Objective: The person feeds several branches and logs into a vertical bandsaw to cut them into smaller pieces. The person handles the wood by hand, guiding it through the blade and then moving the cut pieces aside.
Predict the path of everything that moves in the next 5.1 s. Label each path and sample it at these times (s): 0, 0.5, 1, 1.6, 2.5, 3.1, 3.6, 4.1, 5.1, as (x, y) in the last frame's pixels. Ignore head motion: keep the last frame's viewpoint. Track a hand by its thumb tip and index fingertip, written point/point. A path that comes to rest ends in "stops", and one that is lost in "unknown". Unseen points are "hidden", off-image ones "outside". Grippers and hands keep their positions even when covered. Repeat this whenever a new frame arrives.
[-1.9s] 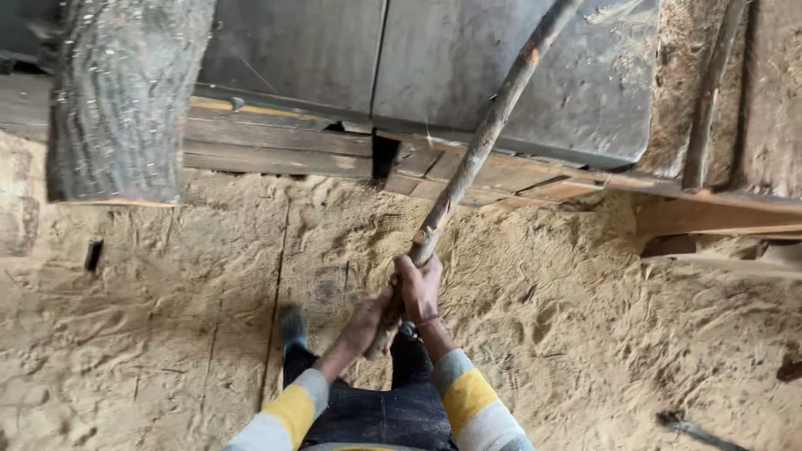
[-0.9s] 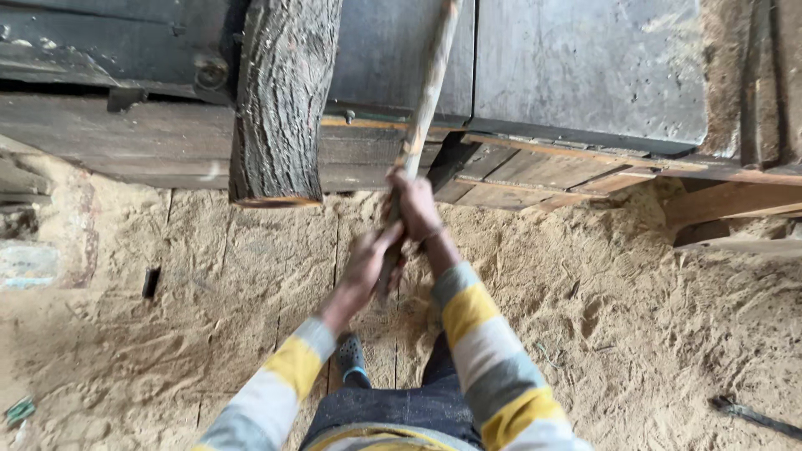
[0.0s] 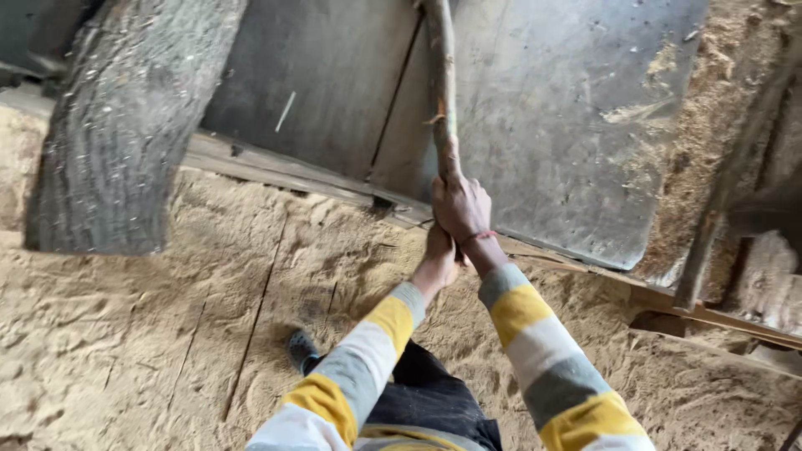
gray branch with orange scars: (442, 81) (511, 67) (487, 58) (487, 58) (487, 58) hidden hidden hidden hidden
thin straight stick: (733, 175) (733, 175) (603, 144) (401, 179) (332, 164) (437, 116) (513, 79) (536, 39) (536, 39)
thick dark log with forked end: (771, 210) (771, 210) (771, 210) (771, 210) (771, 210) (771, 210) (771, 210) (771, 210) (746, 259)
left hand: (448, 210)/(467, 216) (511, 93)/(476, 73) (495, 233)/(489, 230) (345, 346)/(344, 344) (261, 318)/(267, 293) (445, 235)/(438, 202) (510, 162)/(510, 141) (536, 171)/(519, 150) (591, 314)/(562, 330)
right hand: (436, 182)/(456, 138) (635, 248)/(678, 240) (507, 235)/(504, 244) (323, 352)/(337, 346) (235, 323)/(257, 316) (432, 244)/(446, 213) (509, 160)/(520, 133) (769, 144)/outside (704, 347)/(695, 337)

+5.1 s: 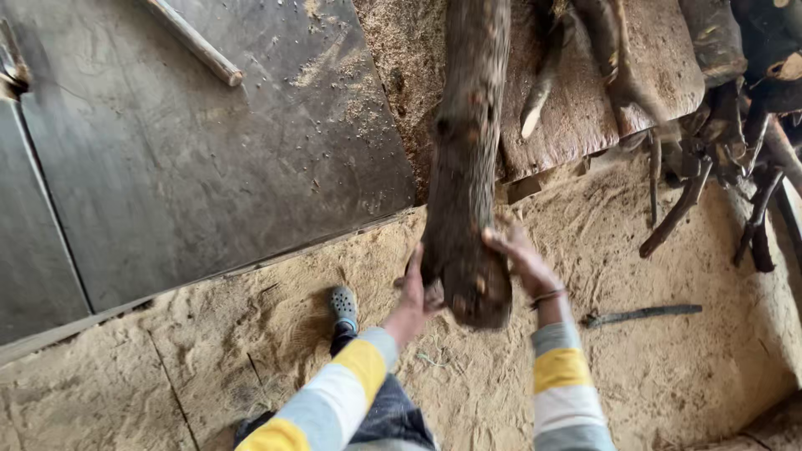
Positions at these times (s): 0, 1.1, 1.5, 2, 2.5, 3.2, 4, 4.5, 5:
thick dark log with forked end: (469, 144) (185, 212) (148, 183) (45, 225) outside outside outside outside outside
left hand: (413, 254)/(415, 274) (158, 344)/(186, 344) (139, 363)/(98, 327) (81, 380)/(128, 352) outside/(156, 424) outside/(108, 420) (22, 381)/(80, 317) (14, 329)/(65, 290) outside/(29, 330)
right hand: (488, 237)/(500, 218) (198, 300)/(204, 281) (263, 261)/(256, 270) (140, 378)/(178, 291) outside/(101, 415) outside/(70, 429) (6, 383)/(59, 274) outside (180, 299)/(188, 260)

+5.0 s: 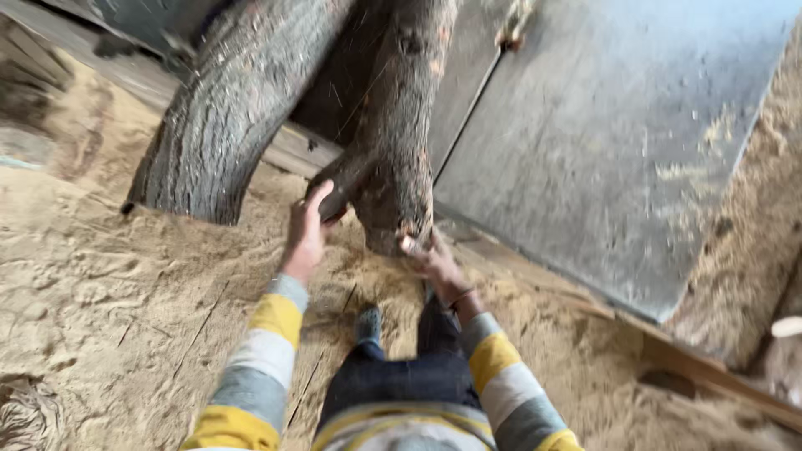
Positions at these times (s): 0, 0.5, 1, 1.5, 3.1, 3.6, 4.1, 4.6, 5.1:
thick dark log with forked end: (401, 106) (465, 111) (547, 107) (551, 144) hidden (649, 172) (649, 172) hidden hidden
rough Y-shaped branch: (788, 326) (788, 326) (788, 326) (788, 326) (788, 326) (788, 326) outside (501, 331) (417, 397)
left hand: (327, 185)/(338, 187) (401, 198)/(388, 198) (521, 222)/(465, 190) (547, 211)/(486, 190) (649, 190)/(626, 158) (597, 308)/(594, 272) (654, 334)/(634, 302) (374, 376)/(382, 340) outside/(333, 419)
right hand: (423, 249)/(426, 222) (519, 223)/(493, 227) (568, 214)/(588, 171) (589, 218)/(613, 174) unknown

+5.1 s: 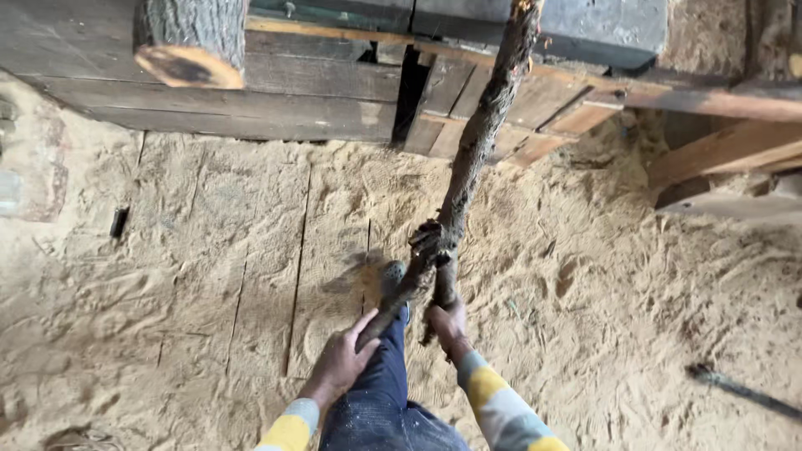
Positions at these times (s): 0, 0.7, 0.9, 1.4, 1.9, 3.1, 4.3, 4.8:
rough Y-shaped branch: (439, 236) (329, 170) (289, 132) (288, 75) outside outside outside outside
left hand: (376, 340)/(372, 308) (254, 294)/(264, 258) (217, 253)/(223, 220) (204, 200)/(192, 181) (200, 117)/(195, 93) (463, 115)/(452, 102) outside/(463, 3) (513, 57)/(483, 16)
right hand: (427, 313)/(430, 306) (351, 261)/(367, 235) (303, 217)/(331, 196) (302, 185)/(322, 172) (302, 112)/(311, 107) (451, 94)/(465, 70) (682, 101)/(698, 88) (659, 146)/(736, 97)

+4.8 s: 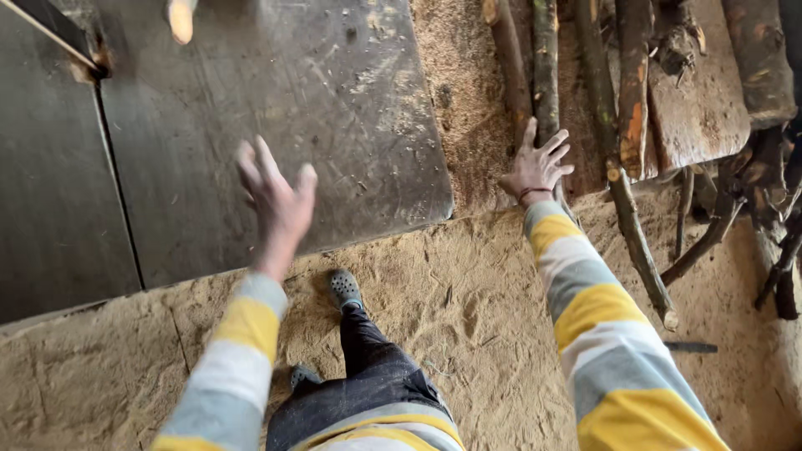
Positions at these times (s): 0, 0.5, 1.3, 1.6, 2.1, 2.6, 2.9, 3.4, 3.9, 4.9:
crooked light brown branch: (509, 63) (488, 79) (108, 245) (6, 276) (1, 265) (23, 221) outside (70, 116) (108, 114) (198, 34)
left hand: (307, 164)/(252, 132) (360, 234)/(333, 201) (184, 389)/(206, 391) (116, 421)/(137, 399) (114, 418)/(141, 404) (122, 370)/(160, 366) (93, 322)/(126, 310) (280, 227)/(266, 213) (319, 206)/(311, 198) (242, 59)/(207, 41)
right hand: (499, 176)/(549, 115) (487, 184)/(521, 143) (177, 390)/(209, 360) (125, 405)/(156, 375) (128, 400)/(153, 371) (147, 350)/(173, 329) (114, 292)/(145, 266) (208, 186)/(193, 140) (248, 186)/(223, 138) (471, 120)/(502, 93)

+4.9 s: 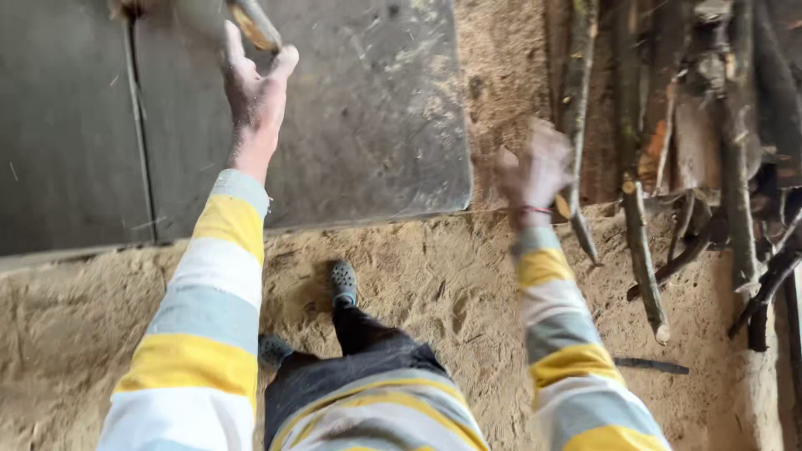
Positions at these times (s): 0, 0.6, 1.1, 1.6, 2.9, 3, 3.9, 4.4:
greenish branch with side spur: (578, 106) (447, 90) (245, 239) (107, 288) (153, 154) (181, 149) (206, 45) (131, 64)
left hand: (289, 53)/(256, 30) (361, 225)/(360, 203) (221, 431)/(233, 429) outside (271, 288)/(244, 268) (293, 287)/(264, 263) (289, 176)/(283, 165) (127, 198)/(118, 184)
right hand: (497, 143)/(532, 123) (432, 190)/(417, 184) (189, 401)/(198, 398) outside/(96, 432) (189, 252)/(209, 198) (224, 244)/(237, 190) (243, 75)/(240, 91) (161, 197)/(189, 164)

